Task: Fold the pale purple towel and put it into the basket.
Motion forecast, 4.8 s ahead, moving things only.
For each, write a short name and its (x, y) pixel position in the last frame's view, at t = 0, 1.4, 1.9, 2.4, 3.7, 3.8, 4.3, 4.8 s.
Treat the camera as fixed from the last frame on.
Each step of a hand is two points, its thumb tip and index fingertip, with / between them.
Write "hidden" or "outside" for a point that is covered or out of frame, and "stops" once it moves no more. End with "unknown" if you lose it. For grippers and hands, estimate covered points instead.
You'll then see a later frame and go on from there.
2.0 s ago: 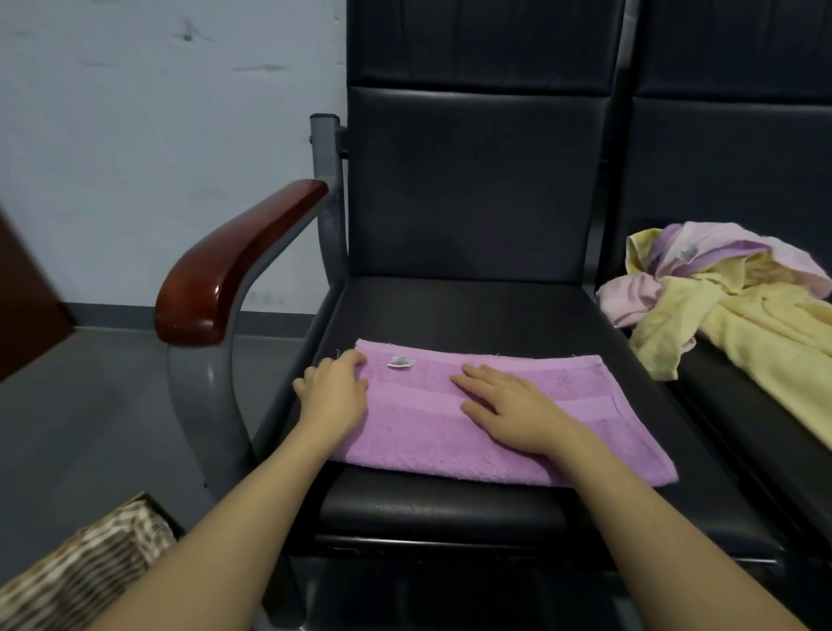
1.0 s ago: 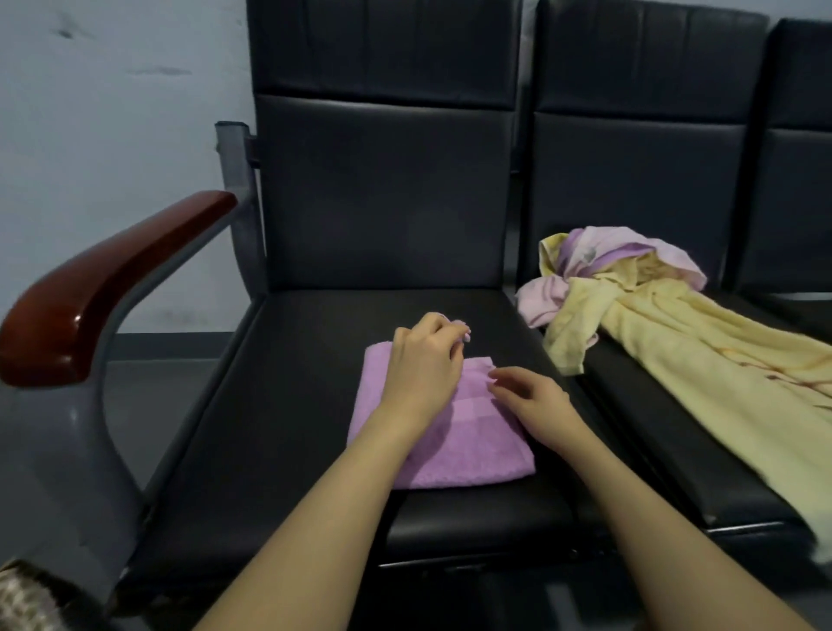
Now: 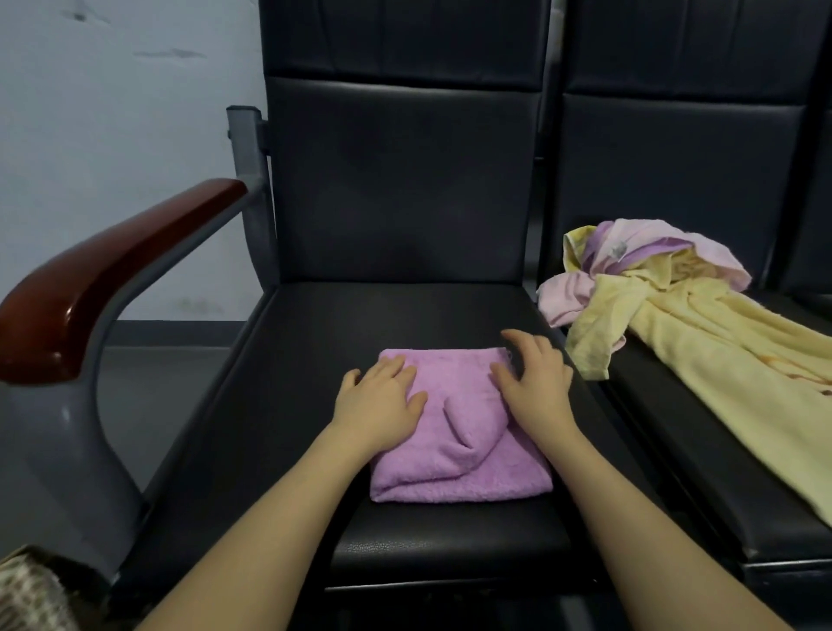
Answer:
pale purple towel: (455, 427) (447, 416) (446, 422) (445, 412) (450, 367) (458, 368) (446, 391) (432, 411)
left hand: (421, 387)/(415, 359) (397, 454)/(396, 440) (392, 484)/(384, 467) (380, 465)/(387, 420) (405, 323)/(400, 323) (440, 345)/(430, 347) (432, 370)/(428, 346) (388, 365)/(387, 359)
right hand: (495, 362)/(502, 330) (483, 455)/(483, 408) (490, 485)/(497, 452) (516, 444)/(506, 440) (500, 337)/(503, 337) (498, 334)/(502, 323) (462, 374)/(458, 357) (472, 386)/(472, 366)

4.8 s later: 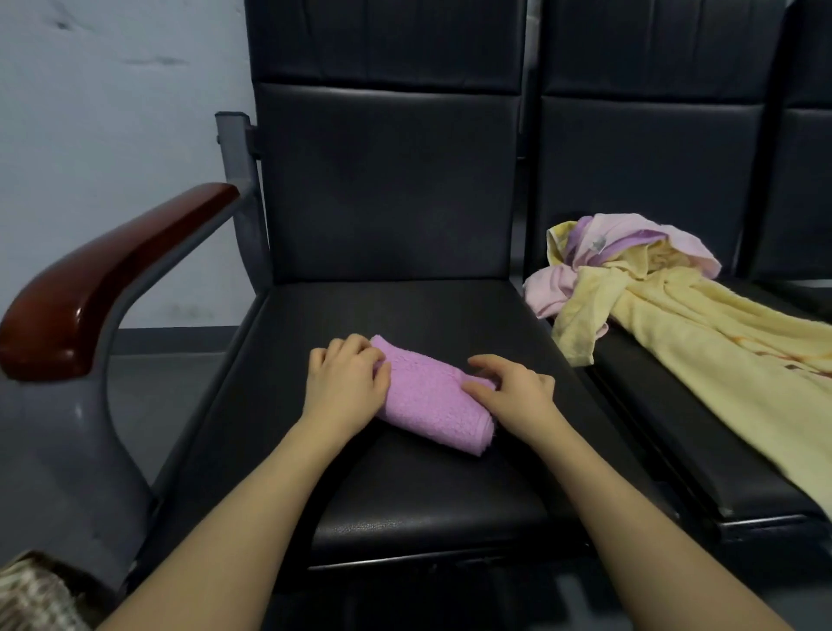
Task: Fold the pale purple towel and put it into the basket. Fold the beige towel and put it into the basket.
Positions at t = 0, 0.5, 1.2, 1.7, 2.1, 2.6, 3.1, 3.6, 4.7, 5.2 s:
pale purple towel: (429, 397) (421, 401) (356, 387) outside outside outside outside outside hidden hidden
left hand: (386, 357)/(384, 352) (378, 372)/(385, 348) (313, 323)/(322, 284) outside outside outside outside outside (531, 306)/(532, 284) (664, 322)/(662, 308)
right hand: (466, 374)/(465, 355) (455, 391)/(450, 366) (406, 367)/(395, 361) (21, 412)/outside outside outside outside outside (598, 304)/(590, 305) (692, 341)/(695, 339)

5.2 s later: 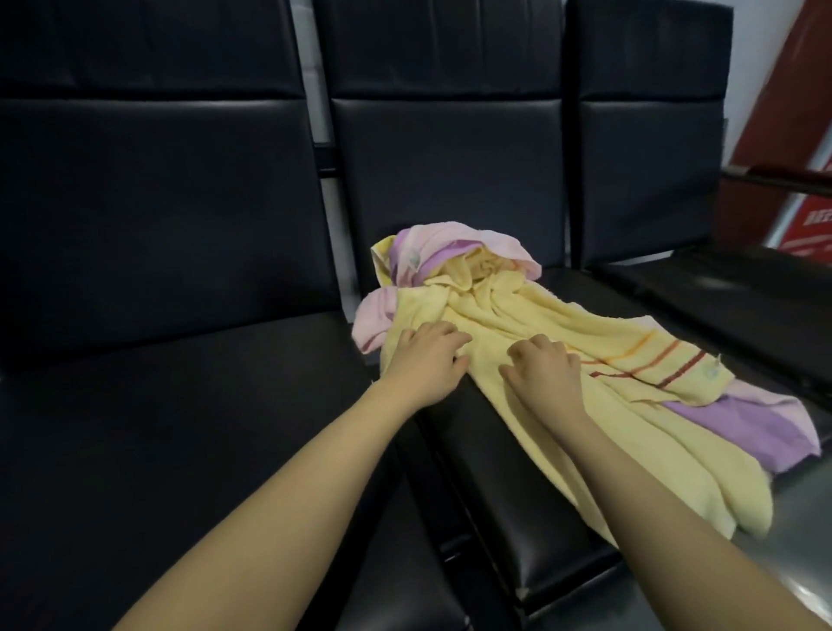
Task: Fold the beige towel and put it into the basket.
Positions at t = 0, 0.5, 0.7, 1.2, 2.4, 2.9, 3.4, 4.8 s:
beige-yellow towel: (605, 429) (607, 416) (597, 422) (583, 431) (379, 371) (106, 469) (65, 548) outside
light pink towel: (373, 319) (373, 319) (373, 319) (402, 341) (251, 274) outside hidden hidden
left hand: (468, 349)/(472, 331) (475, 324)/(480, 329) (463, 338)/(467, 347) (433, 373)/(416, 348) (213, 75)/(218, 64) (18, 242)/(57, 245) outside/(2, 406) (64, 527)/(111, 486)
right hand: (507, 360)/(513, 354) (524, 330)/(512, 328) (506, 338)/(501, 345) (498, 368)/(496, 370) (366, 160)/(347, 155) (106, 255)/(62, 261) (89, 334)/(50, 345) (131, 629)/(178, 544)

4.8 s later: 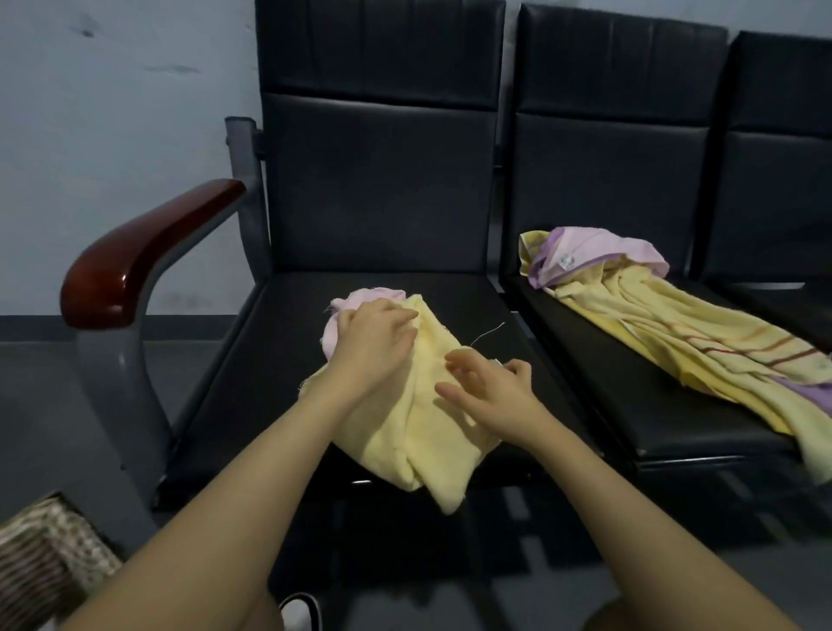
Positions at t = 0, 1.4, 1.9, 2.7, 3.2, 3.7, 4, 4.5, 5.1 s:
beige-yellow towel: (410, 410) (412, 367) (404, 361) (413, 374) (408, 347) (438, 257) (439, 182) (415, 310) (393, 359)
left hand: (414, 322)/(420, 316) (427, 302)/(422, 311) (404, 287)/(399, 289) (442, 302)/(445, 310) (392, 278)/(400, 225) (383, 123)/(372, 78) (381, 35)/outside (470, 205)/(448, 162) (371, 300)/(362, 252)
right hand: (437, 380)/(444, 358) (455, 339)/(465, 318) (447, 340)/(441, 332) (460, 310)/(460, 302) (460, 292)/(461, 264) (531, 107)/(524, 104) (586, 15)/outside (486, 142)/(492, 102) (439, 314)/(446, 307)

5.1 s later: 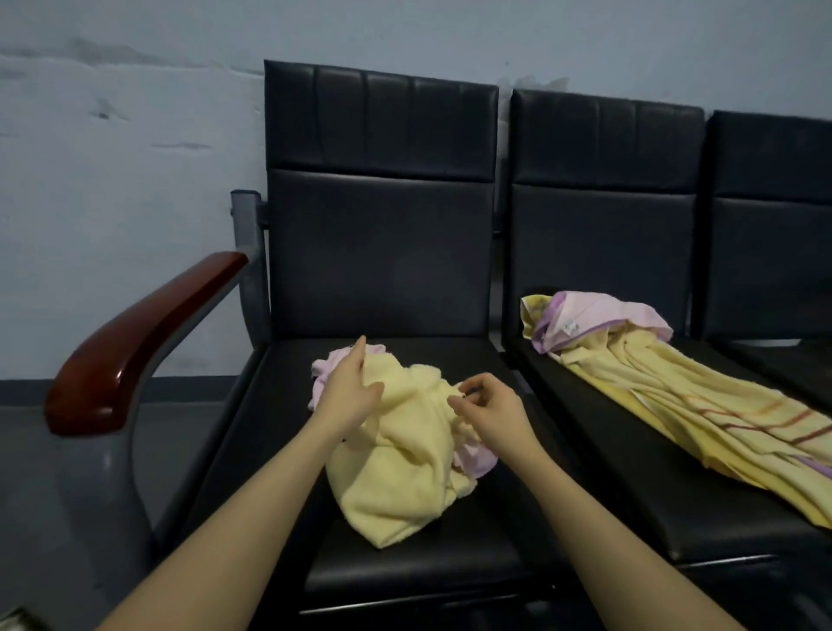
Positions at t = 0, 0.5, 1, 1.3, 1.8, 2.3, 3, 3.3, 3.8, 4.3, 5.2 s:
beige-yellow towel: (400, 449) (402, 451) (435, 374) (428, 404) (419, 442) (418, 425) (428, 338) (422, 387) (406, 413) (402, 248) (396, 443)
left hand: (376, 384)/(367, 332) (339, 375)/(342, 366) (361, 242)/(340, 183) (356, 273)/(352, 219) (328, 327)/(337, 319) (309, 289)/(315, 272) (244, 97)/(255, 95) (253, 206)/(241, 212) (284, 282)/(288, 289) (292, 95)/(299, 100) (331, 419)/(327, 400)
right hand: (448, 399)/(455, 391) (466, 384)/(467, 389) (535, 248)/(525, 245) (522, 311)/(508, 288) (525, 353)/(518, 341) (551, 303)/(546, 297) (630, 156)/(633, 132) (592, 238)/(588, 244) (540, 298)/(533, 299) (573, 145)/(567, 140) (471, 424)/(468, 411)

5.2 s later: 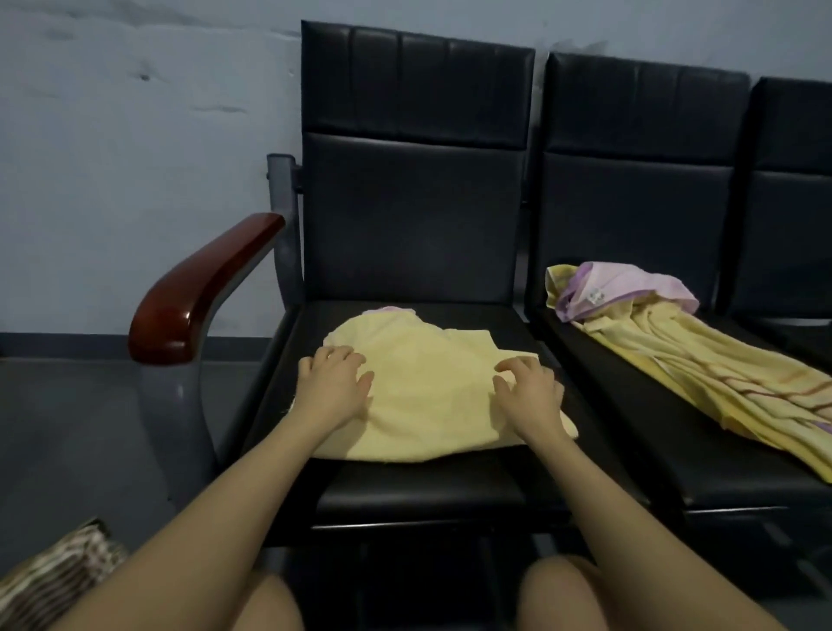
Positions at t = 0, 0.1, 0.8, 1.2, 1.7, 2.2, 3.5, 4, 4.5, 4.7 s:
beige-yellow towel: (429, 390) (429, 391) (425, 412) (417, 420) (417, 414) (426, 397) (432, 430) (438, 413) (430, 416) (419, 420)
left hand: (370, 365)/(365, 350) (377, 366)/(373, 348) (388, 373)/(384, 363) (359, 316)/(357, 312) (374, 333)/(371, 330) (374, 295)/(373, 299) (379, 325)/(378, 327) (408, 371)/(414, 366) (363, 354)/(372, 352) (363, 344)/(367, 347)
right hand: (499, 376)/(496, 365) (483, 372)/(480, 357) (462, 380)/(460, 386) (490, 328)/(483, 329) (486, 321)/(479, 324) (514, 300)/(512, 300) (521, 357)/(526, 349) (517, 341)/(505, 338) (467, 332)/(465, 317) (451, 337)/(446, 324)

